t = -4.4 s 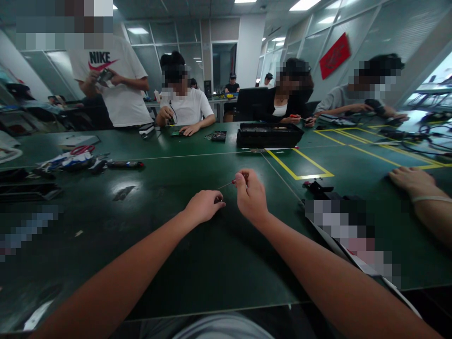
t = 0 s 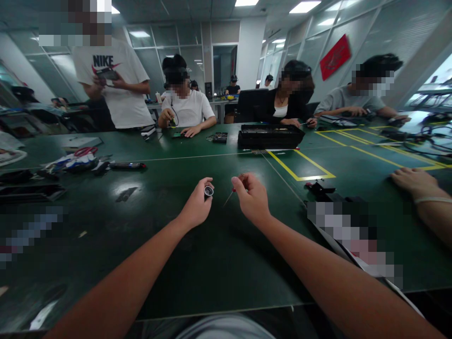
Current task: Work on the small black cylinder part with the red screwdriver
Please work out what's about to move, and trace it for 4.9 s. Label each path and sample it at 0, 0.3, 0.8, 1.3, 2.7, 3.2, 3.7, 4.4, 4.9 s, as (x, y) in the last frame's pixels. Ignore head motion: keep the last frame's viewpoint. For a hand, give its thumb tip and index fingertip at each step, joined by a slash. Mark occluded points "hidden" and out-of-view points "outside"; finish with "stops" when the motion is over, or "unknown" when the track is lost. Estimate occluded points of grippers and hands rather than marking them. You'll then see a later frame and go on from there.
left hand: (211, 198)/(213, 180) (212, 198)/(214, 184) (213, 200)/(216, 187) stops
right hand: (234, 178)/(235, 185) (243, 174)/(238, 176) (236, 178)/(233, 179) (227, 184)/(236, 192) (234, 179)/(227, 183) (237, 180)/(228, 180) (234, 183)/(229, 176) (237, 182)/(231, 177) (234, 182)/(232, 174)

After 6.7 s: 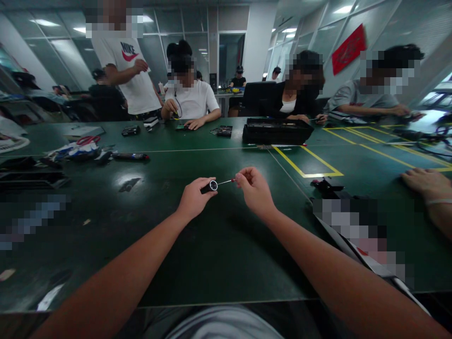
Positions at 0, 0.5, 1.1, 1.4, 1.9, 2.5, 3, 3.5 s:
small black cylinder with silver rim: (210, 186) (213, 187) (213, 188) (212, 187) (213, 189) (213, 190) (206, 181) (215, 202)
red screwdriver: (234, 180) (240, 177) (237, 181) (236, 182) (237, 182) (243, 177) stops
left hand: (215, 192)/(217, 179) (217, 192)/(220, 177) (217, 193)/(219, 179) (217, 192)/(218, 179) (218, 194)/(220, 180) (216, 193)/(221, 180) (211, 184)/(211, 173) (222, 208)/(223, 201)
right hand: (237, 174)/(237, 175) (248, 166)/(244, 173) (237, 173)/(238, 181) (240, 172)/(234, 178) (242, 173)/(237, 171) (251, 168)/(247, 172) stops

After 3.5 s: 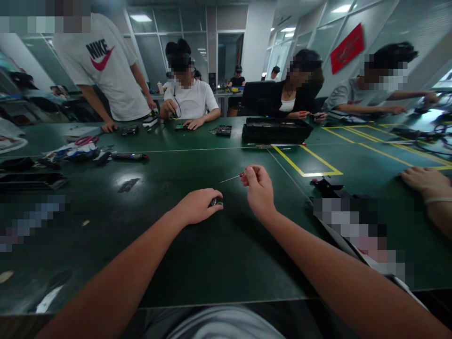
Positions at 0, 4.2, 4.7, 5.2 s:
small black cylinder with silver rim: (215, 202) (53, 205) (194, 187) (213, 186)
left hand: (222, 208)/(223, 201) (67, 195)/(63, 187) (195, 184)/(200, 173) (216, 191)/(219, 180)

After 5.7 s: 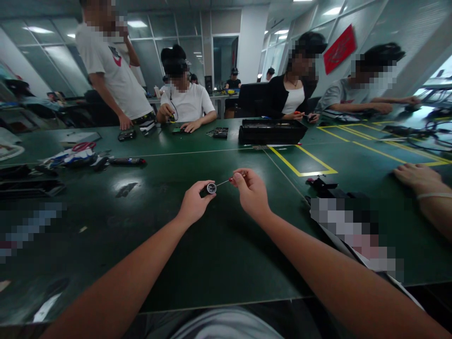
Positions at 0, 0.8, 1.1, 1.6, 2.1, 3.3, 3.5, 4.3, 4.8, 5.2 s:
right hand: (235, 174)/(232, 175) (228, 180)/(227, 182) (233, 180)/(226, 179) (228, 179)/(224, 183) (230, 179)/(225, 177) (233, 176)/(228, 171) (235, 177)/(231, 169) (231, 177)/(228, 184) (233, 178)/(229, 173) (236, 176)/(230, 176)

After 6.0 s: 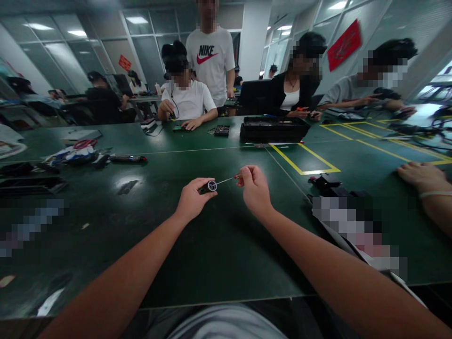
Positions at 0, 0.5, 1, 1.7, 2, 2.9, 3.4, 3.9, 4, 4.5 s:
right hand: (243, 167)/(240, 173) (239, 171)/(236, 174) (232, 172)/(235, 176) (233, 177)/(230, 175) (235, 175)/(231, 179) (246, 164)/(242, 173) (236, 170)/(236, 176) (233, 173)/(233, 179) (237, 171)/(233, 175) (236, 173)/(234, 171)

